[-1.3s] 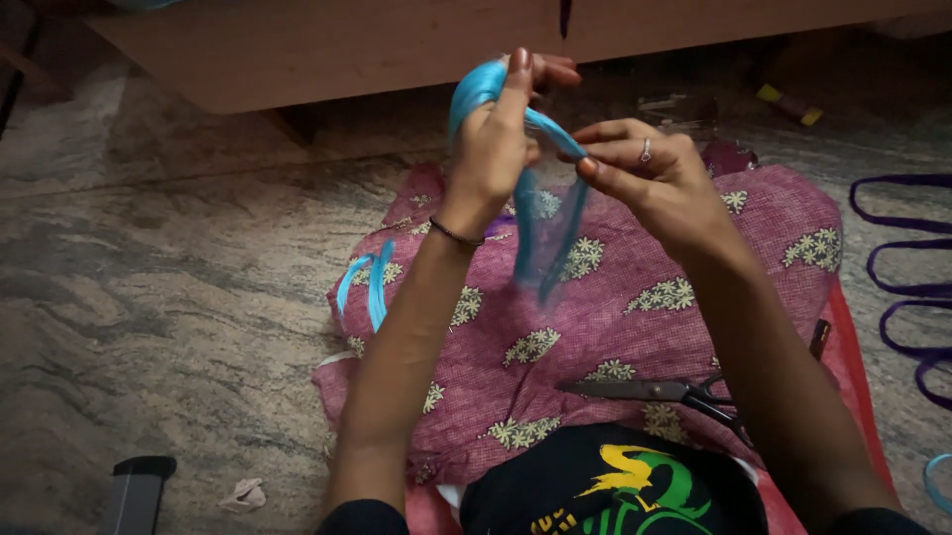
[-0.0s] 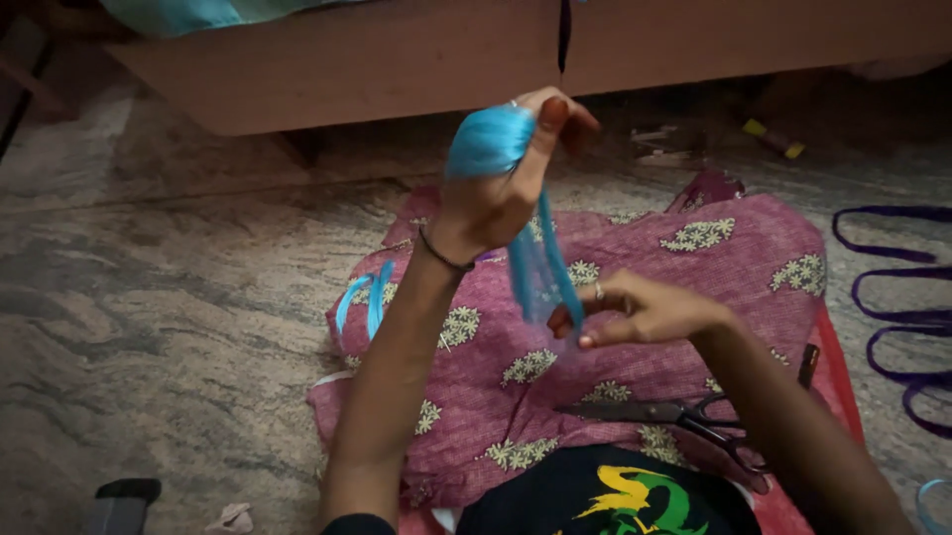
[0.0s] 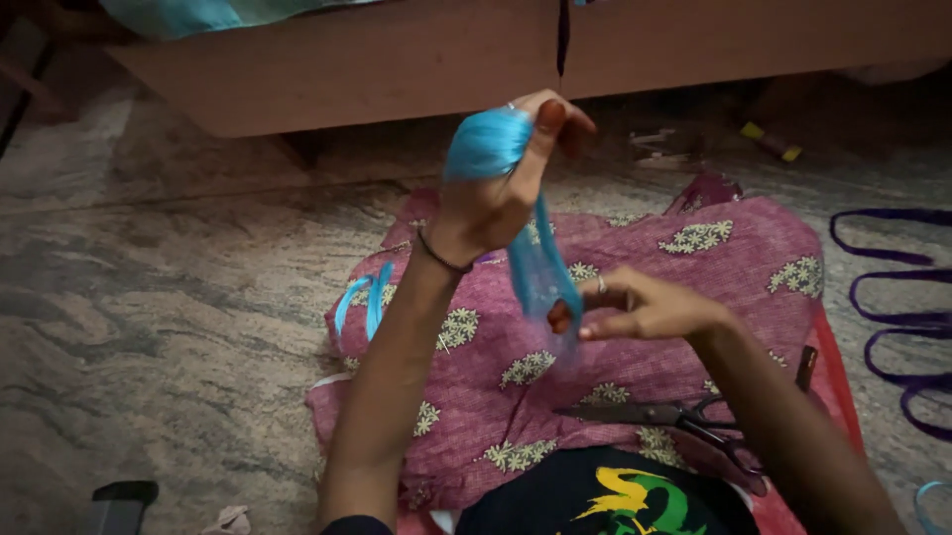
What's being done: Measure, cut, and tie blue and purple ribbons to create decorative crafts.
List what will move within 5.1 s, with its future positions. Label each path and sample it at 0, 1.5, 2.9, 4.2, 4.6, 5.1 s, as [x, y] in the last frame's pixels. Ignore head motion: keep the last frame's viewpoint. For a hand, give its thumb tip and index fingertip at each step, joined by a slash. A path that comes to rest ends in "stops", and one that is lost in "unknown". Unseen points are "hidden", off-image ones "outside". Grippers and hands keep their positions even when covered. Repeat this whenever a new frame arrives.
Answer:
bundle of light blue threads: [492, 144] [493, 170] [435, 204] [509, 289] [505, 327] [491, 352]
left hand: [555, 104]/[587, 131] [555, 128]/[560, 144] [439, 124]/[467, 136] [546, 307]/[559, 310] [446, 323]/[470, 320] [397, 311]/[399, 294]
right hand: [581, 344]/[554, 332] [595, 239]/[580, 239] [572, 265]/[558, 270] [678, 267]/[665, 283] unknown

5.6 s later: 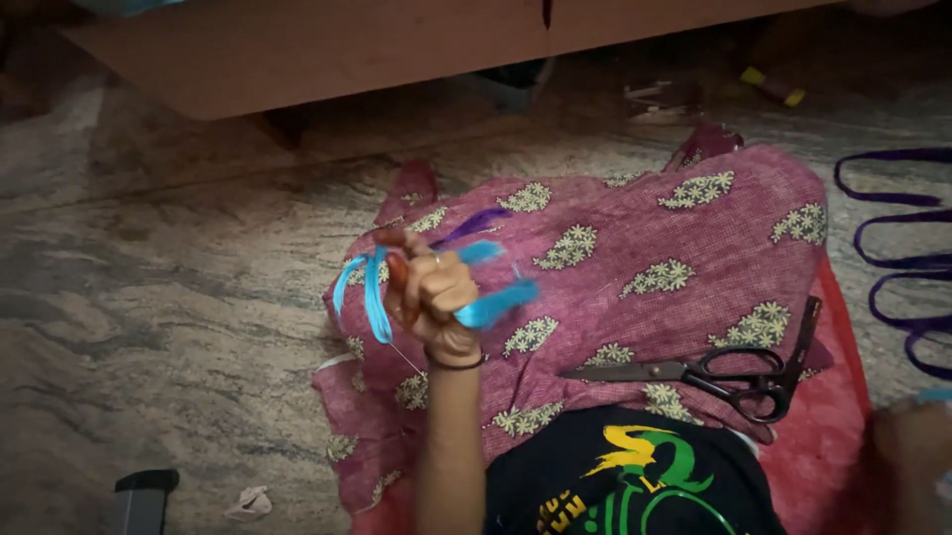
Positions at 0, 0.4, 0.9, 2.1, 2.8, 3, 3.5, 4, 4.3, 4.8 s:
bundle of light blue threads: [491, 306] [519, 321] [475, 235] [487, 139] [479, 135] [482, 138] [488, 144] [487, 148] [486, 150] [485, 157]
light blue thread strand: hidden [928, 410] [891, 446] stops
left hand: [395, 256]/[396, 227] [425, 250]/[422, 230] [503, 171]/[558, 166] [548, 75]/[589, 99] [527, 66]/[562, 89] [533, 69]/[565, 89] [540, 77]/[570, 100] [538, 79]/[566, 105] [539, 80]/[563, 109] [536, 89]/[553, 118]

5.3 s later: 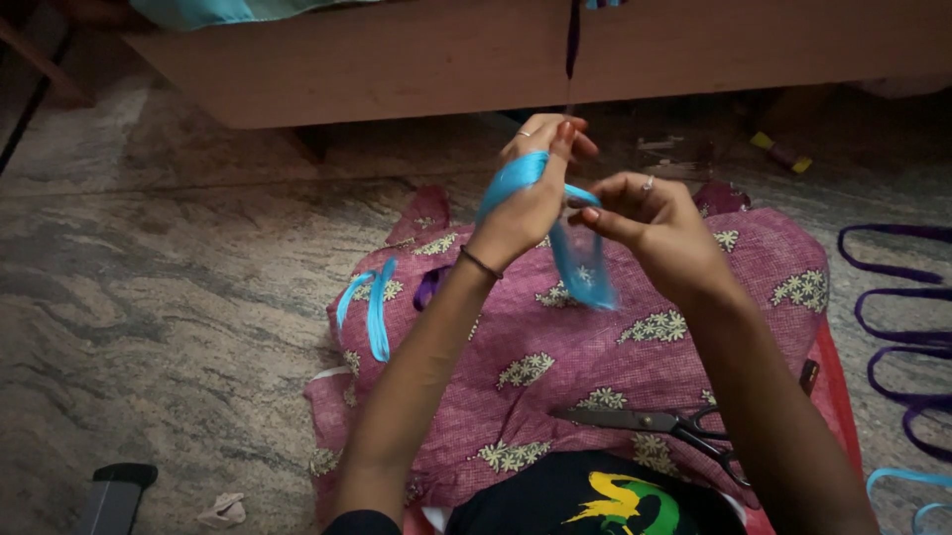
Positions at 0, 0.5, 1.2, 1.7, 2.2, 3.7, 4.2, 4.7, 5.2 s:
bundle of light blue threads: [518, 177] [501, 171] [472, 191] [517, 218] [426, 189] [505, 183] [499, 155] [498, 146] [491, 136]
left hand: [568, 120]/[586, 143] [547, 116]/[576, 138] [524, 110]/[535, 132] [571, 158]/[572, 160] [416, 105]/[449, 117] [543, 110]/[562, 145] [546, 99]/[569, 139] [544, 92]/[568, 139] [532, 83]/[560, 128]
right hand: [585, 217]/[577, 207] [597, 230]/[582, 228] [638, 318]/[629, 310] [600, 253]/[596, 259] [637, 271]/[633, 274] [553, 202]/[546, 197] [544, 195]/[540, 186] [549, 195]/[554, 194] [558, 193]/[556, 189]

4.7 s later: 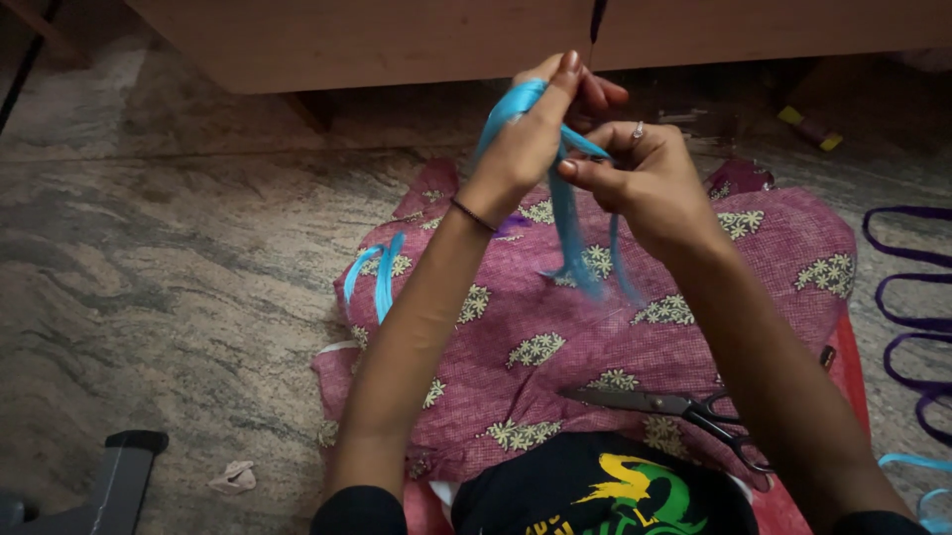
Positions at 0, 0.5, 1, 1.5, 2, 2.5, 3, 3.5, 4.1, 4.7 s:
bundle of light blue threads: [515, 111] [508, 100] [502, 97] [503, 104] [496, 113] [487, 117] [464, 119] [519, 159] [433, 154] [552, 192]
left hand: [567, 51]/[591, 105] [555, 40]/[583, 93] [548, 42]/[576, 91] [550, 46]/[583, 90] [537, 53]/[570, 94] [524, 56]/[559, 93] [513, 40]/[538, 80] [576, 125]/[584, 112] [441, 68]/[462, 84] [589, 126]/[602, 130]
right hand: [568, 166]/[573, 165] [578, 164]/[576, 160] [583, 160]/[580, 155] [588, 155]/[588, 155] [584, 159]/[578, 154] [626, 132]/[567, 158] [642, 285]/[630, 299] [578, 200]/[567, 195] [677, 280]/[673, 281] [604, 227]/[593, 212]

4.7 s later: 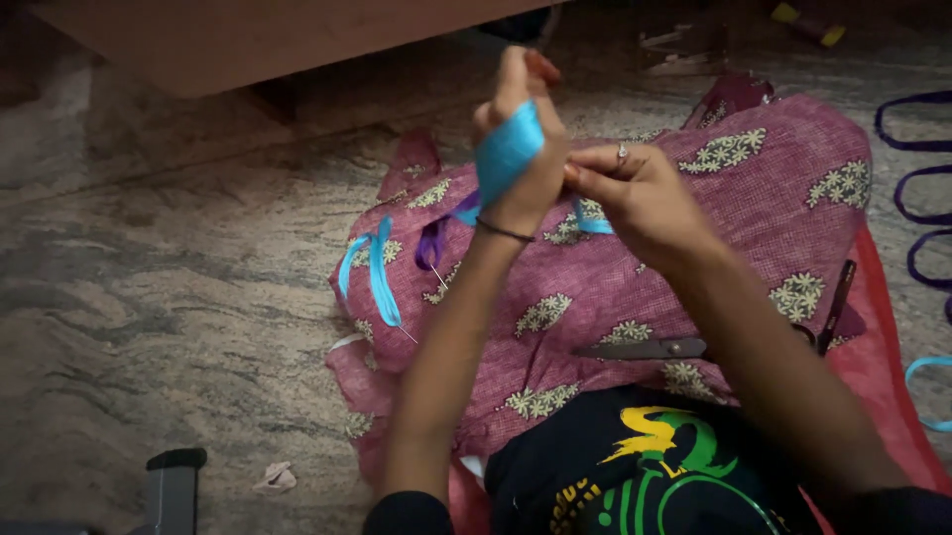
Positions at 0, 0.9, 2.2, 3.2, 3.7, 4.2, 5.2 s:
bundle of light blue threads: [509, 152] [521, 203] [548, 313] [612, 230] [531, 153] [500, 122] [489, 100]
light blue thread strand: hidden [668, 223] outside outside stops
left hand: [534, 68]/[550, 69] [544, 128]/[552, 136] [446, 274]/[471, 263] [556, 146]/[563, 135] [633, 99]/[665, 94] [562, 69]/[606, 88] [533, 52]/[575, 76]
right hand: [573, 179]/[560, 164] [720, 252]/[720, 241] outside [853, 282]/[868, 268] [602, 188]/[597, 176] [580, 177]/[581, 169] [580, 170]/[565, 168]

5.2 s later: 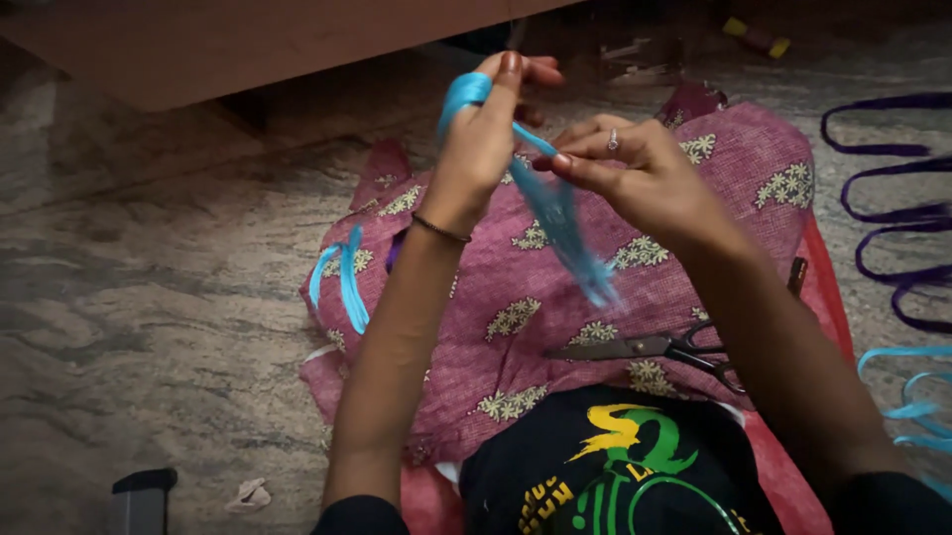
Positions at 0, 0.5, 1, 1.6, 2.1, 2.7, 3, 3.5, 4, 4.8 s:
bundle of light blue threads: [467, 101] [455, 110] [457, 113] [438, 127] [470, 167] [424, 170] [499, 180] [491, 226] [447, 218] [512, 190]
left hand: [508, 57]/[547, 80] [494, 65]/[532, 85] [494, 69]/[532, 89] [469, 75]/[512, 88] [523, 129]/[551, 93] [476, 138]/[498, 92] [564, 159]/[585, 108] unknown
right hand: [554, 166]/[540, 164] [546, 168]/[536, 160] [548, 165]/[536, 162] [583, 244]/[560, 246] [614, 356]/[576, 334] [620, 306]/[598, 299] [570, 196]/[558, 170] [591, 192]/[583, 200] [664, 225]/[663, 232] [564, 185]/[540, 185]

